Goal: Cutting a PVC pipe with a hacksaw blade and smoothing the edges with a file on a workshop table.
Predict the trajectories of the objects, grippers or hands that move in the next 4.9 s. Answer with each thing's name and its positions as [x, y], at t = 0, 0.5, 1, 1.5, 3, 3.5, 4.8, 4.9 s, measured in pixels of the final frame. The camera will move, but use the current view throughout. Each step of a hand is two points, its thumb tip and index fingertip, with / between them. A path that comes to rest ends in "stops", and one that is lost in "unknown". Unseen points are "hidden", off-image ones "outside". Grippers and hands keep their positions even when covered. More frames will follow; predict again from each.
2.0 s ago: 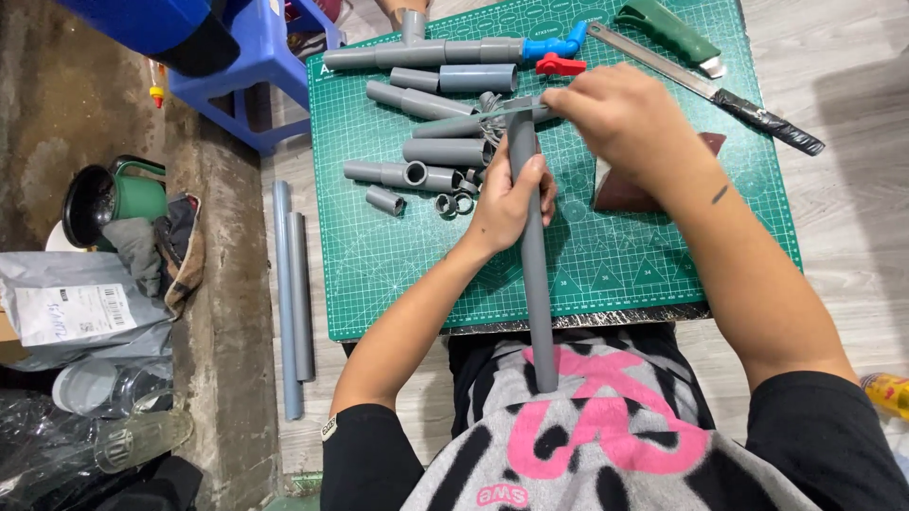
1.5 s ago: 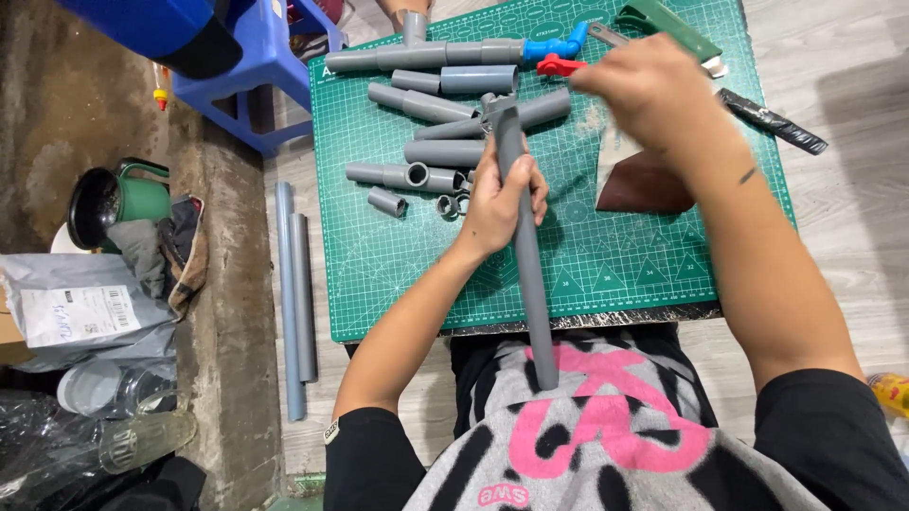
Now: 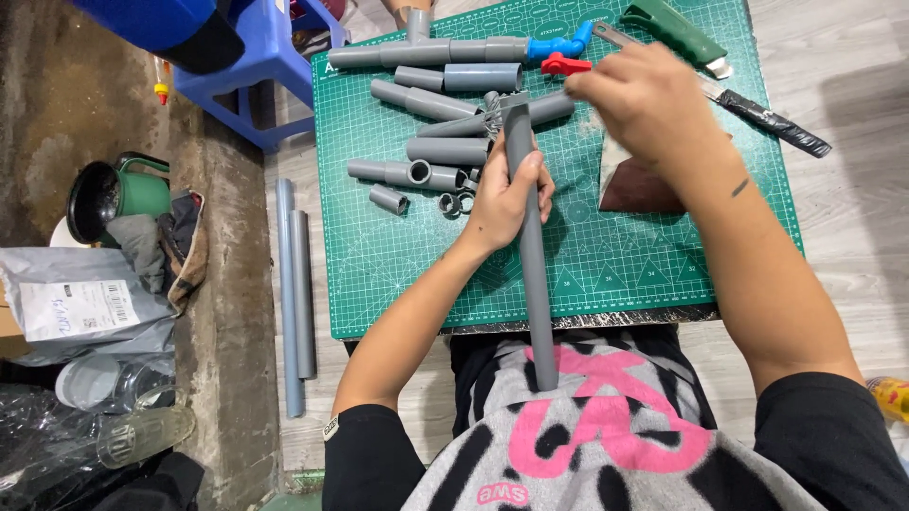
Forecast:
teal hacksaw blade: [528, 101] [533, 97] [529, 91] [536, 89] [633, 39] [619, 50] stops
flat metal file with black taped handle: [714, 92] [714, 92] [714, 92] [714, 92] [714, 92] [693, 95] hidden hidden
left hand: [543, 155]/[540, 157] [541, 157]/[539, 159] [529, 155]/[531, 158] [530, 156]/[527, 156] [523, 148]/[519, 149] [523, 149]/[520, 149] [536, 159]/[544, 156] [541, 164]/[549, 162]
right hand: [580, 84]/[575, 85] [598, 79]/[582, 84] [611, 64]/[597, 70] [605, 68]/[591, 72] [666, 48]/[669, 65] [716, 100]/[745, 81] [596, 68]/[600, 67] [593, 79]/[600, 72]

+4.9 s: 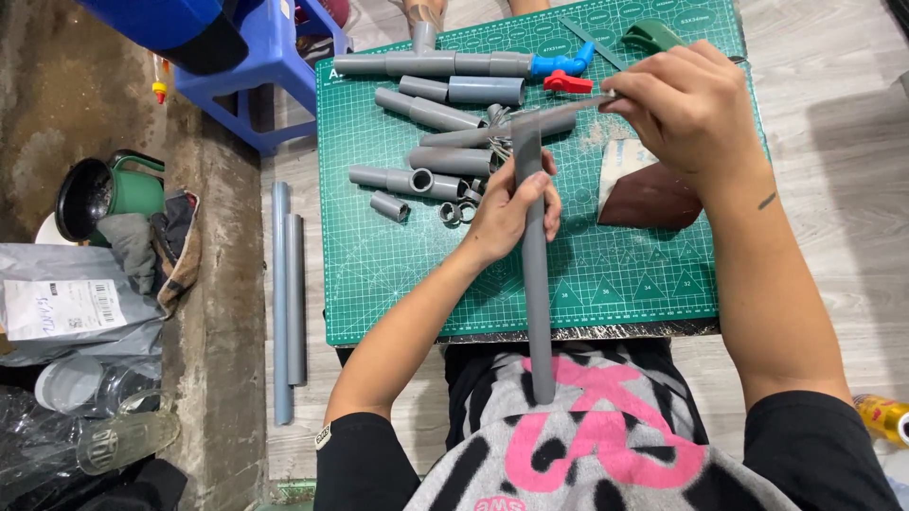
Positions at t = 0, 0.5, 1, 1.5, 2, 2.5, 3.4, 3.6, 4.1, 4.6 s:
flat metal file with black taped handle: [589, 104] [595, 108] [586, 105] [592, 99] [589, 102] [621, 54] [617, 88] [591, 102] [607, 92] [620, 82]
left hand: [547, 174]/[555, 173] [562, 182]/[559, 190] [556, 177]/[555, 186] [548, 175]/[542, 187] [556, 176]/[550, 187] [553, 179]/[545, 187] stops
right hand: [601, 93]/[608, 87] [593, 106]/[612, 104] [590, 103]/[607, 99] [606, 85]/[614, 94] [593, 99]/[607, 97] [634, 60]/[639, 63] [618, 82]/[630, 83] [594, 98]/[608, 97] [600, 94]/[615, 90] [614, 82]/[627, 82]

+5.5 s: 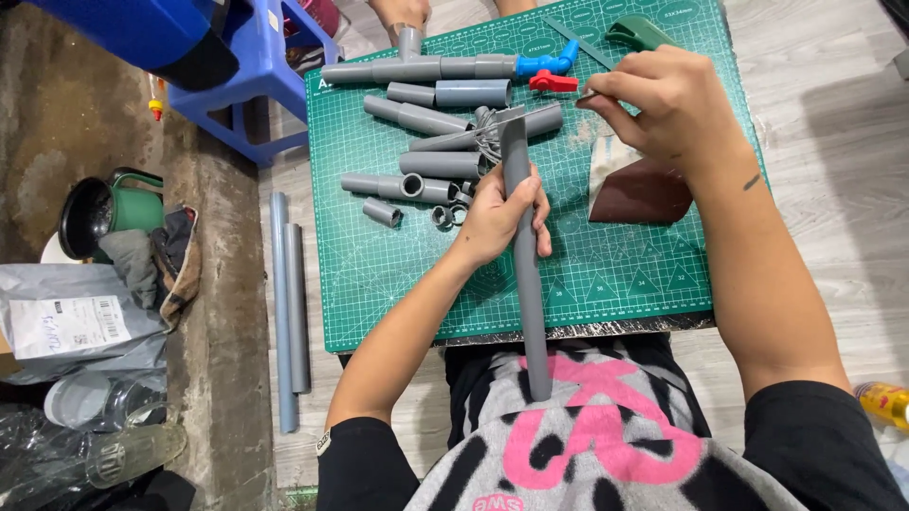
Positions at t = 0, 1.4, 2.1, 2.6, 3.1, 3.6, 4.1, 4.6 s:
flat metal file with black taped handle: [577, 98] [580, 99] [607, 81] [608, 77] [609, 76] [612, 73] [629, 60] [590, 91]
left hand: [539, 178]/[533, 188] [533, 174]/[525, 186] [531, 176]/[523, 187] [528, 174]/[522, 183] [529, 172]/[521, 183] [529, 174]/[522, 185] [522, 172]/[514, 181] [531, 175]/[523, 186]
right hand: [578, 99]/[592, 92] [583, 99]/[593, 96] [604, 86]/[610, 85] [612, 80]/[615, 75] [610, 81]/[612, 75] [613, 77]/[615, 76] [640, 57]/[642, 60] [595, 89]/[598, 90]

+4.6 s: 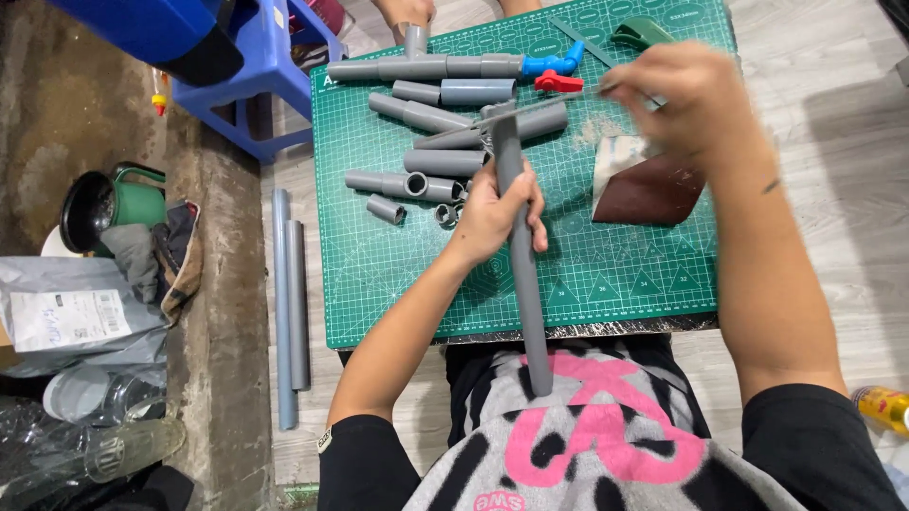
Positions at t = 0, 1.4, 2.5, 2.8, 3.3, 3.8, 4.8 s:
long grey PVC pipe: [523, 251] [530, 257] [523, 252] [517, 248] [523, 250] [520, 251] [427, 291]
flat metal file with black taped handle: [596, 92] [578, 107] [601, 96] [604, 95] [583, 109] [593, 99] [730, 237]
left hand: [536, 175]/[528, 186] [543, 176]/[534, 191] [538, 176]/[528, 188] [534, 176]/[527, 189] [536, 173]/[525, 183] [531, 174]/[520, 185] [491, 294]/[523, 273]
right hand: [602, 90]/[604, 91] [590, 103]/[593, 100] [603, 101]/[607, 98] [602, 100]/[605, 103] [591, 108]/[598, 102] [603, 101]/[608, 93] [703, 288]/[690, 300]

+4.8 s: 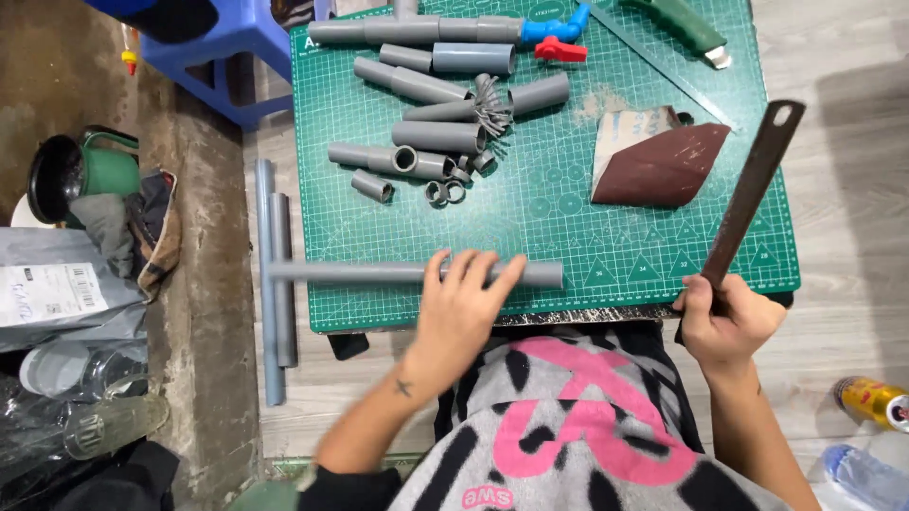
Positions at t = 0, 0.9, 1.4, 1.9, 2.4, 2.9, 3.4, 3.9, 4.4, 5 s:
long grey PVC pipe: [416, 273] [433, 287] [433, 280] stops
flat metal file with black taped handle: [739, 220] [749, 229] [619, 292] [576, 318] [563, 243] [563, 236] [564, 242] [575, 315] [616, 267] [562, 255]
left hand: [484, 276]/[519, 254] [520, 290]/[519, 277] [514, 272]/[527, 252] [521, 273]/[523, 248] [522, 278]/[524, 255] [522, 277]/[523, 254] [524, 278]/[524, 257] [524, 271]/[529, 254] [527, 281]/[526, 258] [525, 280]/[524, 258]
right hand: [707, 273]/[691, 285] [708, 270]/[694, 261] [608, 367]/[625, 319] [577, 386]/[575, 328] [569, 329]/[568, 259] [574, 330]/[567, 256] [571, 339]/[567, 261] [595, 412]/[580, 313] [604, 348]/[624, 293] [565, 330]/[566, 259]

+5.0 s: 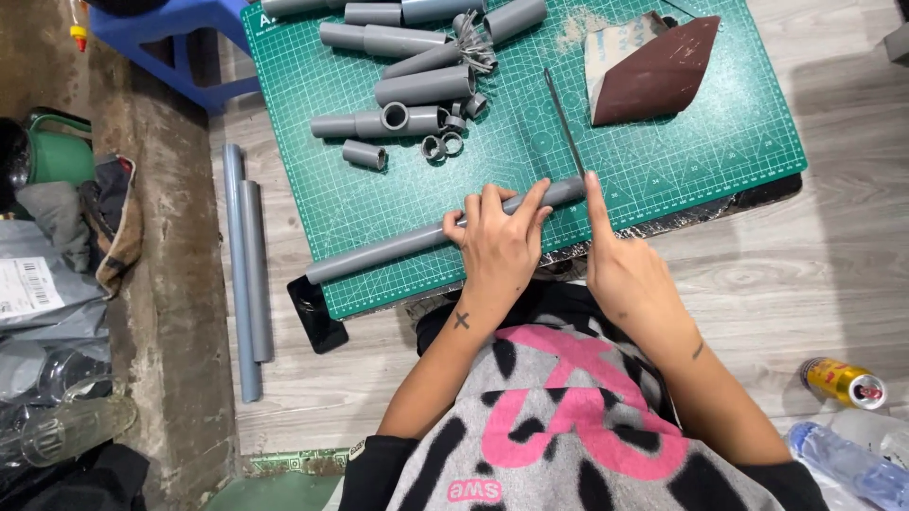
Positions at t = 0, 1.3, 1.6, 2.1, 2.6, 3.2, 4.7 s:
long grey PVC pipe: [447, 231] [445, 231] [446, 230] [446, 232] [448, 228] [445, 229] [479, 194]
flat metal file with black taped handle: [582, 172] [575, 157] [606, 238] [609, 233] [584, 175] [576, 161] [772, 85]
left hand: [548, 209]/[541, 189] [547, 208]/[541, 189] [549, 209]/[541, 189] [544, 200]/[539, 182] [550, 208]/[542, 187] [549, 209]/[540, 190] [318, 283]/[358, 276]
right hand: [600, 248]/[586, 176] [595, 234]/[579, 162] [626, 309]/[603, 233] [632, 304]/[609, 228] [605, 255]/[586, 181] [597, 236]/[580, 162] [757, 174]/[781, 116]

